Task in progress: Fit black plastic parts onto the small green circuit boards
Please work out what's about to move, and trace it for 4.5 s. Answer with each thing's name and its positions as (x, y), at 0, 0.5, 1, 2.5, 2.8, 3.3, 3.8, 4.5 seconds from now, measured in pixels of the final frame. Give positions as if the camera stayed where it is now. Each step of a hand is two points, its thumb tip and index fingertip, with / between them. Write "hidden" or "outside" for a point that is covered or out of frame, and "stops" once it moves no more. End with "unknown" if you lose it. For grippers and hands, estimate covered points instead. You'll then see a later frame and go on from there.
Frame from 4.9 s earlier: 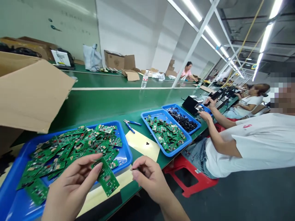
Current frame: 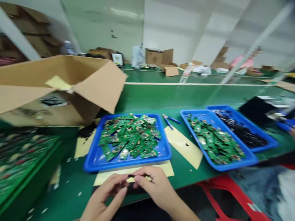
small green circuit board: hidden hidden (130, 143) (134, 176) (139, 174) (146, 158) (139, 169) (127, 167)
thin black adhesive strip: (131, 176) (155, 172) (168, 168) (143, 162) (144, 163) (155, 157) (145, 172) (137, 176)
left hand: (121, 194)/(126, 185) (133, 149)/(133, 142) (135, 143)/(133, 144) (136, 162)/(143, 163) (139, 165)/(141, 176) (137, 168)/(147, 160) (140, 175)/(145, 166) (128, 168)/(135, 156)
right hand: (134, 178)/(128, 181) (157, 173)/(154, 176) (159, 165)/(155, 165) (148, 164)/(141, 164) (151, 163)/(144, 165) (187, 154)/(184, 139) (145, 172)/(143, 172) (145, 173)/(139, 170)

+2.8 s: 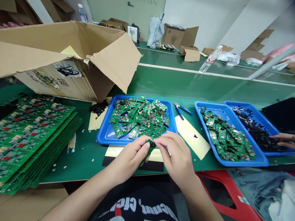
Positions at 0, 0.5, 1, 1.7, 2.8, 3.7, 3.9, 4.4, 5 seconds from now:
small green circuit board: (148, 151) (157, 138) (149, 147) (139, 143) (144, 147) (145, 148) (147, 148) (155, 141) (145, 145)
thin black adhesive strip: (154, 142) (166, 140) (156, 151) (149, 152) (156, 150) (159, 147) (151, 141) (161, 149) (152, 152)
left hand: (150, 144)/(150, 153) (148, 145)/(156, 140) (150, 152)/(154, 145) (139, 144)/(150, 134) (147, 153)/(152, 138) (145, 139)/(153, 137) (148, 142)/(155, 146) (142, 147)/(155, 141) (138, 147)/(148, 142)
right hand: (161, 144)/(154, 144) (207, 142)/(210, 125) (157, 150)/(154, 150) (156, 151)/(150, 147) (150, 154)/(151, 154) (157, 143)/(152, 149) (161, 142)/(155, 148) (228, 127)/(232, 114) (151, 152)/(150, 149)

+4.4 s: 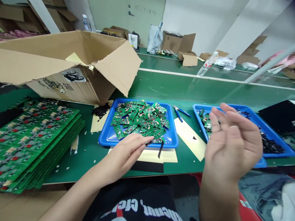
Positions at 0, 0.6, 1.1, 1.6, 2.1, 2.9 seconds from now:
small green circuit board: (155, 141) (146, 144) (133, 139) (139, 144) (140, 146) (144, 153)
thin black adhesive strip: (161, 149) (152, 151) (148, 150) (146, 149) (148, 151) (155, 148)
left hand: (143, 147)/(155, 141) (139, 147)/(148, 142) (131, 142)/(135, 138) (135, 150)/(142, 149) (139, 148)/(141, 140) (142, 147)/(148, 136)
right hand: (221, 127)/(222, 115) (152, 151)/(151, 148) (160, 170)/(154, 143) (148, 151)/(142, 144) (147, 150)/(148, 149) (149, 144)/(144, 149)

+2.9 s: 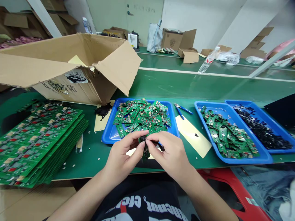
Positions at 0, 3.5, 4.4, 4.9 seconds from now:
small green circuit board: (145, 149) (204, 113) hidden hidden
thin black adhesive strip: (156, 144) hidden (158, 130) (151, 131)
left hand: (142, 144)/(149, 134) (137, 111)/(138, 105) (136, 129)/(139, 130) (135, 133)/(139, 135)
right hand: (149, 141)/(145, 146) (205, 108)/(205, 107) (152, 130)/(155, 127) (145, 134)/(148, 126)

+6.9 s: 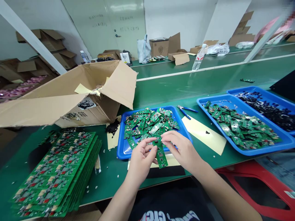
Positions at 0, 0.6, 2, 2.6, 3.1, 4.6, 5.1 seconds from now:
small green circuit board: (160, 153) (161, 153) (158, 159) (159, 162) (164, 146) (153, 149) (155, 147)
thin black adhesive strip: hidden hidden hidden (161, 145) (170, 141) (160, 152) (163, 154)
left hand: (159, 147)/(157, 140) (161, 146)/(158, 139) (162, 147)/(160, 146) (163, 147)/(163, 150) (161, 155)/(168, 140) (154, 151)/(155, 142) (156, 152)/(155, 142)
right hand: (166, 142)/(162, 145) (165, 143)/(160, 146) (166, 144)/(159, 143) (167, 145)/(160, 140) (179, 125)/(169, 137) (162, 153)/(164, 154) (164, 154)/(165, 156)

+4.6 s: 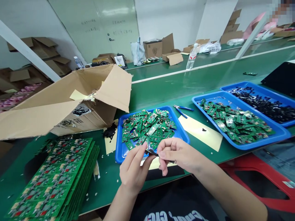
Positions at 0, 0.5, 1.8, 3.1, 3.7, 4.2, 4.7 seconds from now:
small green circuit board: (149, 152) (151, 150) (148, 155) (152, 154) stops
thin black adhesive strip: (156, 154) (160, 156) (152, 149) (155, 148) (161, 154) (160, 155) (156, 153)
left hand: (150, 154)/(150, 144) (152, 154)/(151, 144) (148, 151)/(157, 148) (152, 150)/(156, 163) (155, 157)/(160, 143) (155, 155)/(157, 147) (158, 157)/(155, 146)
right hand: (157, 155)/(161, 156) (159, 156)/(162, 158) (160, 151)/(154, 149) (160, 146)/(156, 149) (170, 131)/(163, 137) (161, 155)/(161, 154) (157, 155)/(160, 156)

